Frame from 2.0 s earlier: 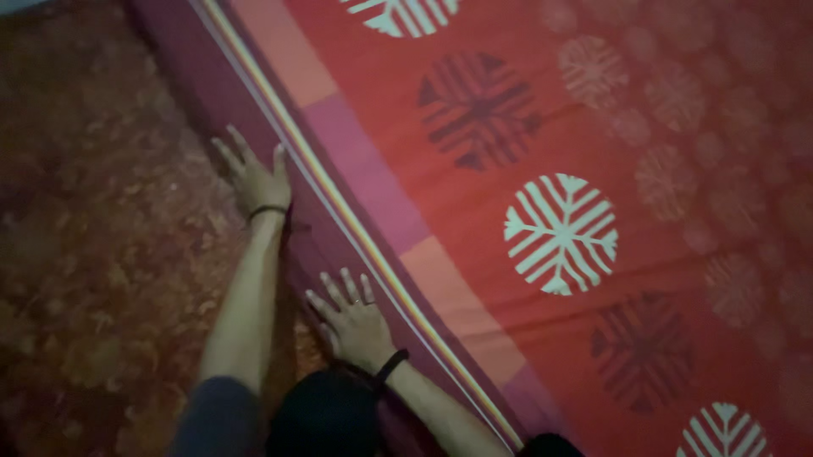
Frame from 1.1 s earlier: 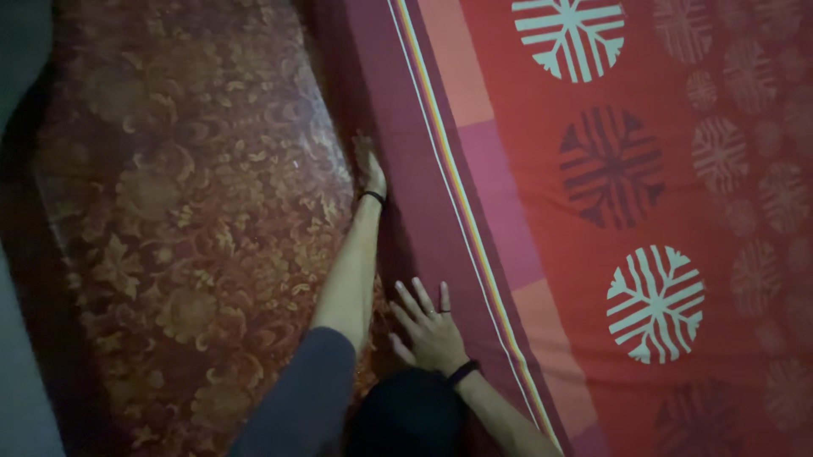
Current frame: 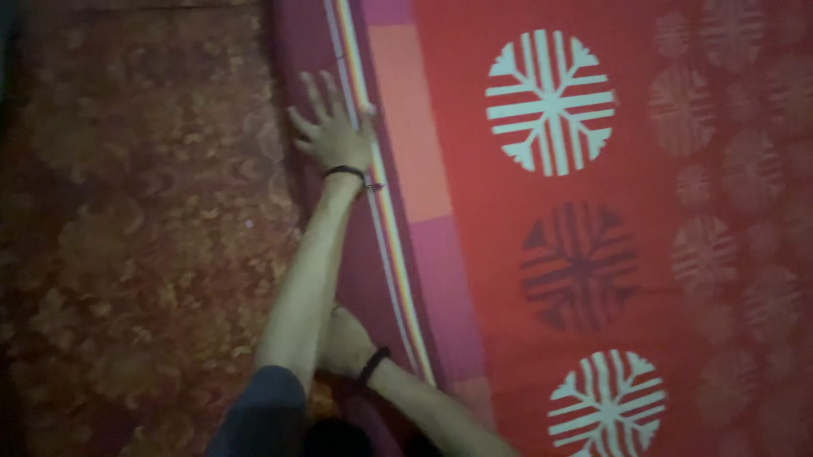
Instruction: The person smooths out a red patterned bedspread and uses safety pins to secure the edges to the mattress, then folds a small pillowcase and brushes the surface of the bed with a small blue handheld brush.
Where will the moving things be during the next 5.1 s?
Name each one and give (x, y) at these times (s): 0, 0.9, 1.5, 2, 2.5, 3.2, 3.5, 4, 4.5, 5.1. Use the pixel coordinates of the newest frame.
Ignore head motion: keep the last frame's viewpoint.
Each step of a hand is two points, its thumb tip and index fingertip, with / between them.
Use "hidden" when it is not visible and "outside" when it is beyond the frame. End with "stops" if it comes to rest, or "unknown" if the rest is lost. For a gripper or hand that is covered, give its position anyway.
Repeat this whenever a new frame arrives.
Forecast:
red patterned bedspread: (578, 222) (561, 112) (582, 90) (551, 63) (544, 47) (575, 4) outside outside outside outside
left hand: (366, 112)/(322, 79) (304, 73)/(290, 73) outside outside outside outside outside outside outside outside
right hand: (302, 347)/(296, 332) (376, 51)/(403, 7) (449, 53)/(459, 25) outside outside outside outside outside outside outside

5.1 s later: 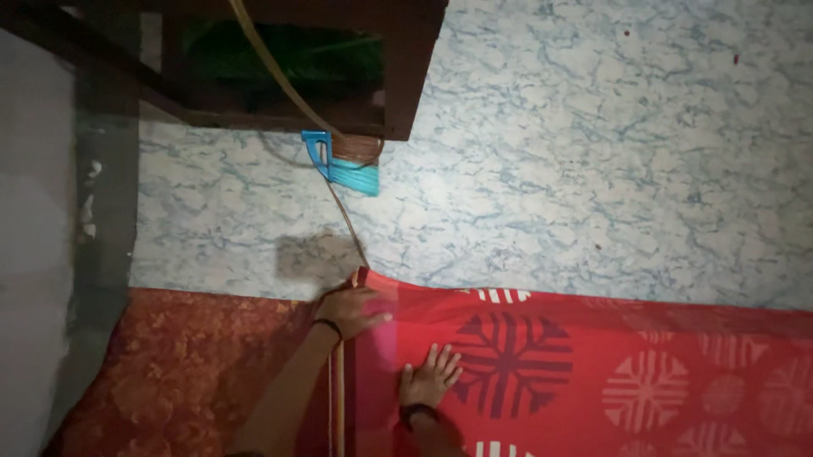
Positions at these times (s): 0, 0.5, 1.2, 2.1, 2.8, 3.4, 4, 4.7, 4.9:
red patterned bedspread: (572, 374) (591, 378) outside outside outside outside outside outside outside
left hand: (389, 319)/(383, 301) (388, 319)/(375, 295) (384, 313)/(372, 296) (386, 300)/(385, 294) (368, 283)/(372, 283) (328, 288)/(339, 287) (326, 296)/(341, 283) (340, 286)/(343, 285) (332, 295)/(335, 294)
right hand: (407, 360)/(439, 341) (405, 361)/(435, 339) (406, 364)/(433, 346) (404, 357)/(444, 356) (365, 317)/(396, 327) (362, 336)/(377, 336) (361, 363)/(363, 362) (300, 331)/(303, 332) (297, 328)/(301, 331)

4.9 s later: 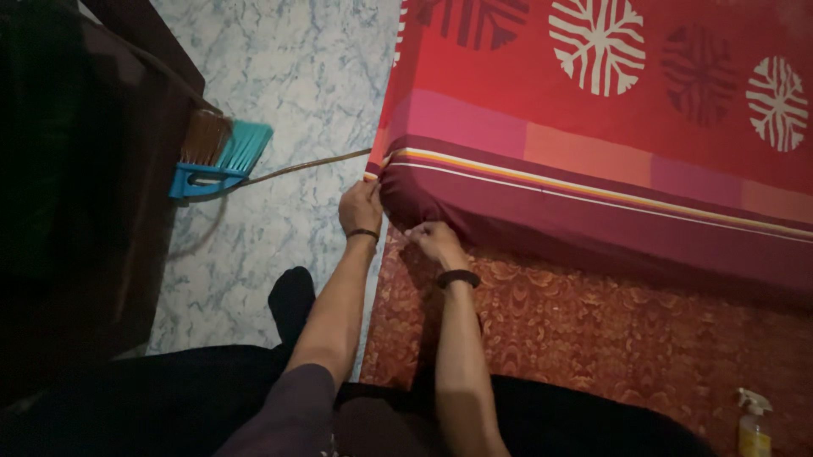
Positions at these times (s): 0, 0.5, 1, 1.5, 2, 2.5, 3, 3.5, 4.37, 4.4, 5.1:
red patterned bedspread: (603, 137) (595, 135) (604, 131) (602, 131) (604, 137) (610, 144) (612, 144) (614, 143) (618, 135) (619, 134) (670, 113)
left hand: (376, 186)/(376, 185) (369, 179)/(365, 158) (382, 165)/(383, 160) (378, 173)/(371, 155) (389, 175)/(386, 163) (381, 171)/(381, 170) (378, 171)/(379, 172) (383, 159)/(391, 163) (378, 160)/(383, 170) (378, 160)/(384, 171) (284, 99)/(284, 93)
right hand: (409, 232)/(414, 233) (406, 231)/(409, 233) (404, 229)/(409, 231) (409, 231)/(410, 232) (425, 233)/(427, 234) (418, 225)/(433, 233) (425, 232)/(430, 231) (422, 231)/(426, 230) (418, 233)/(423, 232) (419, 234)/(423, 232) (299, 128)/(299, 127)

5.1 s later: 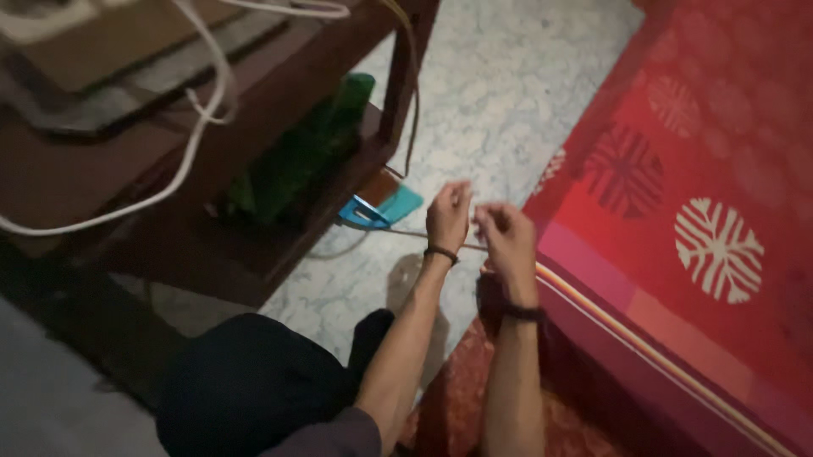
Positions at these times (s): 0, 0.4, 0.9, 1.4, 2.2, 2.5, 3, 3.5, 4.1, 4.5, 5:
metal safety pin: hidden outside outside (562, 150) (663, 276) (668, 295) (641, 286) (626, 272) (608, 296) (612, 299) (661, 292)
left hand: (467, 190)/(465, 186) (425, 80)/(429, 64) (431, 112)/(436, 100) (531, 167)/(542, 141) (649, 280)/(654, 278) (657, 285)/(665, 285) (636, 277)/(644, 275) (622, 271)/(630, 262) (609, 252)/(605, 262) (626, 265)/(623, 272) (635, 284)/(639, 309)
right hand: (480, 212)/(479, 212) outside outside (564, 169)/(550, 168) (667, 298)/(659, 286) (669, 301)/(639, 302) (641, 293)/(619, 305) (629, 282)/(610, 298) (654, 293)/(621, 286) (634, 300)/(623, 294) (651, 306)/(654, 300)

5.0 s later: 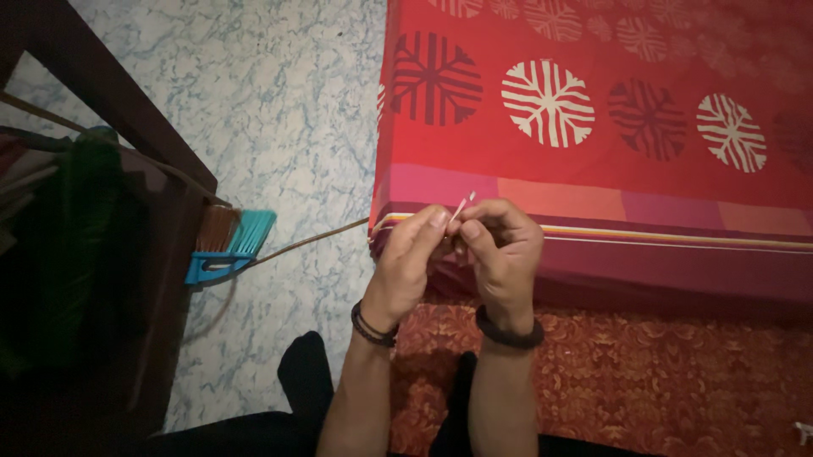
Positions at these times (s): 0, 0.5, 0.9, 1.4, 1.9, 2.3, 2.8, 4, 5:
metal safety pin: (461, 207) (442, 204) (435, 219) (436, 222) (447, 207) (447, 199) (439, 209) (450, 228) (466, 230)
left hand: (437, 213)/(458, 231) (416, 216)/(418, 230) (410, 229)/(407, 240) (410, 228)/(405, 242) (417, 211)/(414, 228) (429, 195)/(422, 214) (419, 218)/(414, 244) (428, 241)/(427, 267) (438, 234)/(453, 220)
right hand: (467, 221)/(468, 213) (487, 223)/(508, 200) (445, 225)/(447, 215) (448, 240)/(457, 235) (453, 226)/(455, 223) (449, 212)/(454, 211) (440, 231)/(448, 234) (470, 250)/(474, 230) (472, 254)/(472, 245)

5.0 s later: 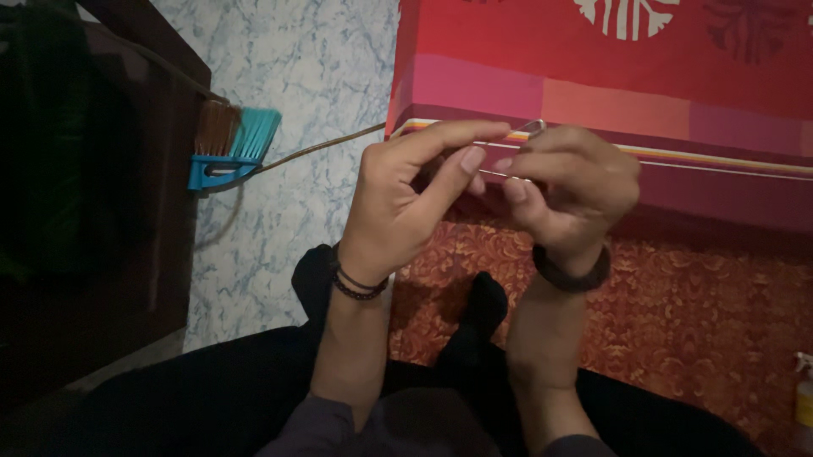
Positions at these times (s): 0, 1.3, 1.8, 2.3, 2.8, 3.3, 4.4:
red patterned bedspread: (610, 114) (590, 126) (599, 122) (600, 125) (593, 126) (590, 126) (582, 129)
metal safety pin: (512, 149) (490, 123) (438, 194) (451, 211) (432, 207) (430, 220) (417, 194)
left hand: (477, 152)/(497, 134) (440, 190)/(404, 163) (422, 199)/(400, 175) (424, 194)/(418, 188) (416, 192)/(413, 188) (418, 196)/(410, 191) (406, 184)/(400, 171)
right hand: (515, 179)/(515, 167) (473, 138)/(473, 131) (442, 201)/(443, 204) (461, 207)/(445, 204) (445, 203)/(438, 203) (442, 216)/(436, 215) (424, 198)/(420, 194)

